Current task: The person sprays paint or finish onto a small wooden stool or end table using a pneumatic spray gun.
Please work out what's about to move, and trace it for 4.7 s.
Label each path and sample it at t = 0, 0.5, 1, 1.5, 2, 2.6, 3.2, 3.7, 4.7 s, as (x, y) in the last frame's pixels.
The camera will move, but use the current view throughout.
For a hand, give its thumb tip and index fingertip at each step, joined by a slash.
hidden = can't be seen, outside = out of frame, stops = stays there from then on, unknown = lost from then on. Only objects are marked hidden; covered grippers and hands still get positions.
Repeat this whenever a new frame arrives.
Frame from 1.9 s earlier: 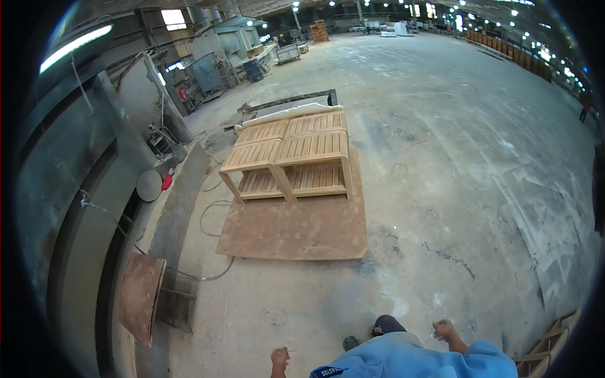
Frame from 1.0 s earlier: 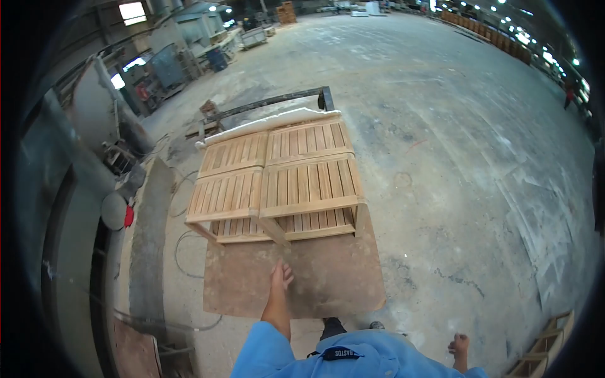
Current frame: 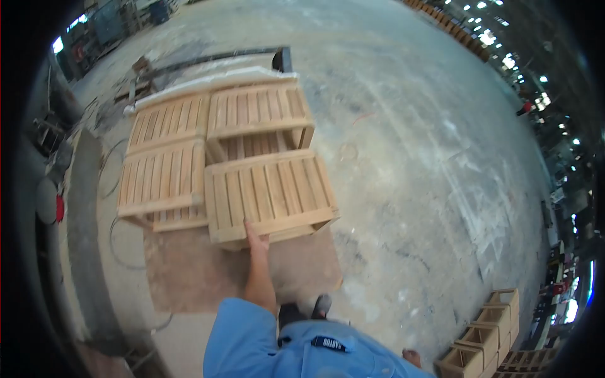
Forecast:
slatted wooden stool: (270, 198) (281, 266) (281, 266) (282, 262) (239, 307) hidden hidden hidden hidden
left hand: (245, 220)/(251, 222) (260, 301)/(271, 298) (225, 275)/(221, 280) (225, 273)/(222, 281) (190, 349)/(205, 353) unknown
right hand: (403, 350)/(404, 350) (370, 273)/(370, 272) (343, 249)/(348, 255) (345, 244)/(341, 249) (281, 271)/(276, 273) unknown

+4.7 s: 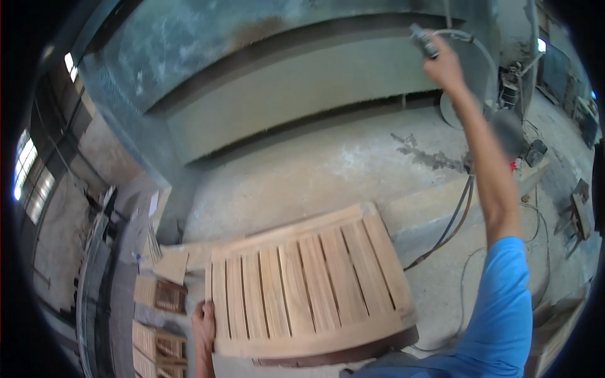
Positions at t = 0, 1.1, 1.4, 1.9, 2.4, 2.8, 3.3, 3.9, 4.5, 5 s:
slatted wooden stool: (307, 286) (299, 323) (310, 316) (311, 310) (308, 312) (303, 318) (300, 323) (304, 321) (300, 326) (303, 320)
metal spray gun with hose: (423, 42) outside outside outside (326, 370) (324, 357) (329, 371) (337, 363) (333, 375) (407, 331)
left hand: (208, 303)/(206, 300) (240, 329)/(222, 308) (239, 325)/(225, 311) (240, 326)/(226, 310) (238, 325)/(223, 307) (240, 326)/(222, 309) (240, 327)/(221, 309) (240, 327)/(223, 310) (246, 333)/(226, 318) (245, 334)/(226, 319)
right hand: (426, 54)/(426, 32) outside outside outside/(344, 369) (325, 376)/(322, 360) (322, 362)/(321, 345) (329, 376)/(323, 360) (336, 369)/(333, 352) outside/(327, 364) (399, 336)/(406, 318)

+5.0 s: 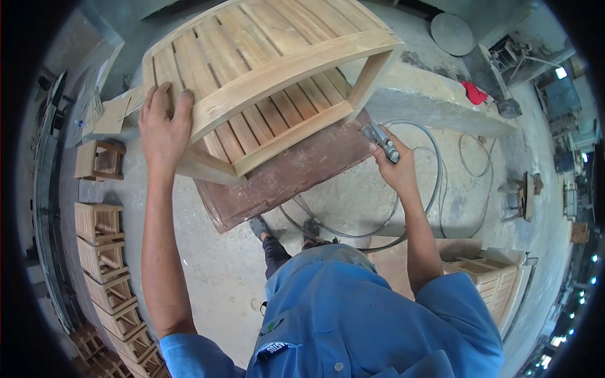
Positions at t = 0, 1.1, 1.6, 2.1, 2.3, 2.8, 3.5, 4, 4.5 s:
slatted wooden stool: (265, 85) (273, 93) (276, 91) (269, 95) (259, 95) (252, 93) (263, 103) (265, 97) (266, 84)
metal spray gun with hose: (381, 141) (343, 157) (357, 123) (361, 115) (339, 91) (325, 82) (275, 121) (278, 130) (304, 147)
left hand: (185, 94)/(166, 84) (181, 93)/(166, 84) (182, 91)/(167, 82) (187, 93)/(168, 85) (190, 93)/(170, 85) (187, 91)/(169, 83) (188, 91)/(170, 82) (177, 129)/(157, 111) (144, 80)/(140, 78)
right hand: (371, 147)/(378, 128) (333, 166)/(337, 140) (346, 129)/(355, 109) (349, 119)/(360, 99) (327, 94)/(339, 79) (317, 87)/(325, 74) (267, 128)/(271, 112) (270, 137)/(272, 120) (297, 160)/(296, 135)

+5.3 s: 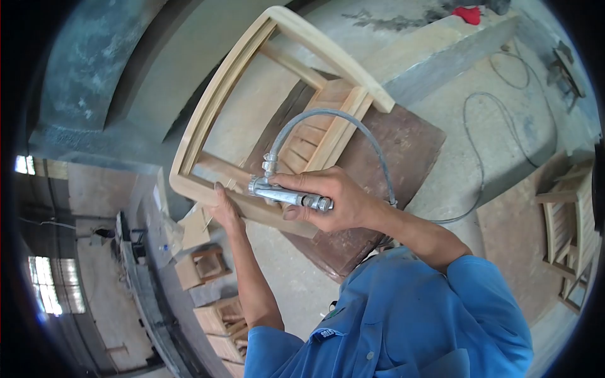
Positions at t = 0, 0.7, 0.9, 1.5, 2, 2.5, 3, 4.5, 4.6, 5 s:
slatted wooden stool: (279, 123) (264, 132) (264, 134) (268, 131) (266, 136) (257, 138) (261, 137) (298, 155) stops
metal spray gun with hose: (287, 195) (291, 77) (345, 113) (383, 100) (311, 95) (317, 100) (303, 97) (392, 266) (389, 271) (363, 299)
brown square turntable board: (345, 170) (345, 170) (345, 170) (345, 170) (345, 170) (345, 170) (345, 170) (345, 170) (345, 170) (335, 194)
left hand: (220, 184)/(216, 185) (217, 184)/(210, 186) (216, 182)/(210, 185) (216, 180)/(210, 182) (220, 184)/(213, 187) (219, 183)/(211, 184) (219, 187)/(213, 186) (258, 240)/(254, 235) (255, 239)/(252, 234) (242, 228)/(239, 222)
right hand: (289, 213)/(274, 174) (286, 93)/(275, 50) (344, 128)/(334, 92) (370, 113)/(375, 78) (302, 111)/(301, 80) (309, 110)/(313, 89) (294, 110)/(299, 84) (390, 277)/(386, 258) (386, 283)/(383, 263) (361, 311)/(359, 289)

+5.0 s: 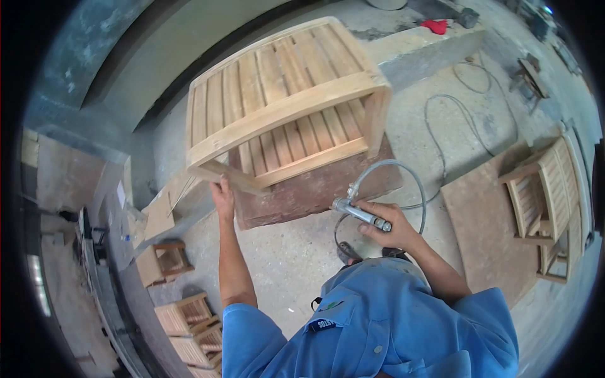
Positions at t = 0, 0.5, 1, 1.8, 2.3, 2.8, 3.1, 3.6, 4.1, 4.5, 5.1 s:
slatted wooden stool: (285, 109) (293, 110) (293, 122) (286, 125) (281, 128) (281, 128) (281, 128) (281, 128) (276, 127) (276, 126) (279, 130)
metal spray gun with hose: (362, 215) (461, 216) (457, 244) (491, 203) (476, 202) (433, 211) (395, 258) (363, 240) (390, 205) (353, 220) (346, 193)
brown square turntable board: (310, 165) (316, 155) (324, 147) (325, 139) (322, 149) stops
left hand: (224, 176)/(220, 174) (333, 196)/(328, 189) (313, 208)/(312, 195) (287, 214)/(283, 206) (342, 289)/(340, 291) (351, 302)/(349, 302) (345, 299)/(341, 299) (333, 302)/(333, 302) (265, 216)/(254, 206) (268, 194)/(260, 186) (270, 196)/(265, 188)
right hand: (362, 229)/(357, 204) (465, 233)/(460, 207) (460, 266)/(452, 231) (485, 220)/(493, 193) (473, 216)/(474, 189) (430, 222)/(425, 200) (398, 278)/(390, 247) (363, 252)/(357, 234) (385, 222)/(386, 190) (348, 232)/(351, 209) (339, 202)/(347, 181)

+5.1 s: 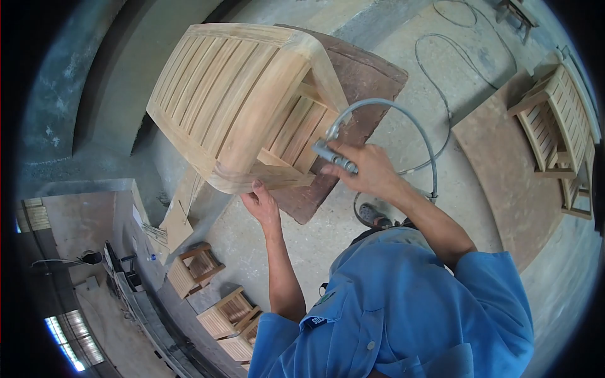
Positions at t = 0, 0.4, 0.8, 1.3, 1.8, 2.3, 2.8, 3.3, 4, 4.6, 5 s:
slatted wooden stool: (251, 109) (248, 105) (245, 103) (239, 104) (195, 76) (185, 77) (186, 66) (182, 60) (181, 67) stops
metal spray gun with hose: (335, 157) (365, 151) (353, 136) (360, 163) (354, 141) (296, 121) (295, 86) (290, 75) (248, 83) (255, 77) (264, 73)
left hand: (255, 181)/(251, 173) (232, 173)/(230, 168) (235, 175)/(236, 171) (230, 173)/(228, 168) (115, 100)/(133, 109) (128, 85)/(132, 106) (157, 91)/(149, 100) (151, 79)/(146, 86) (148, 75)/(146, 84) (148, 78)/(146, 86) (149, 80)/(146, 88)
right hand: (328, 169)/(334, 143) (357, 169)/(359, 141) (344, 150)/(350, 123) (353, 175)/(360, 150) (351, 161)/(351, 121) (303, 140)/(289, 109) (294, 95)/(286, 81) (283, 82)/(285, 70) (242, 93)/(250, 70) (247, 85)/(253, 70) (256, 75)/(263, 68)

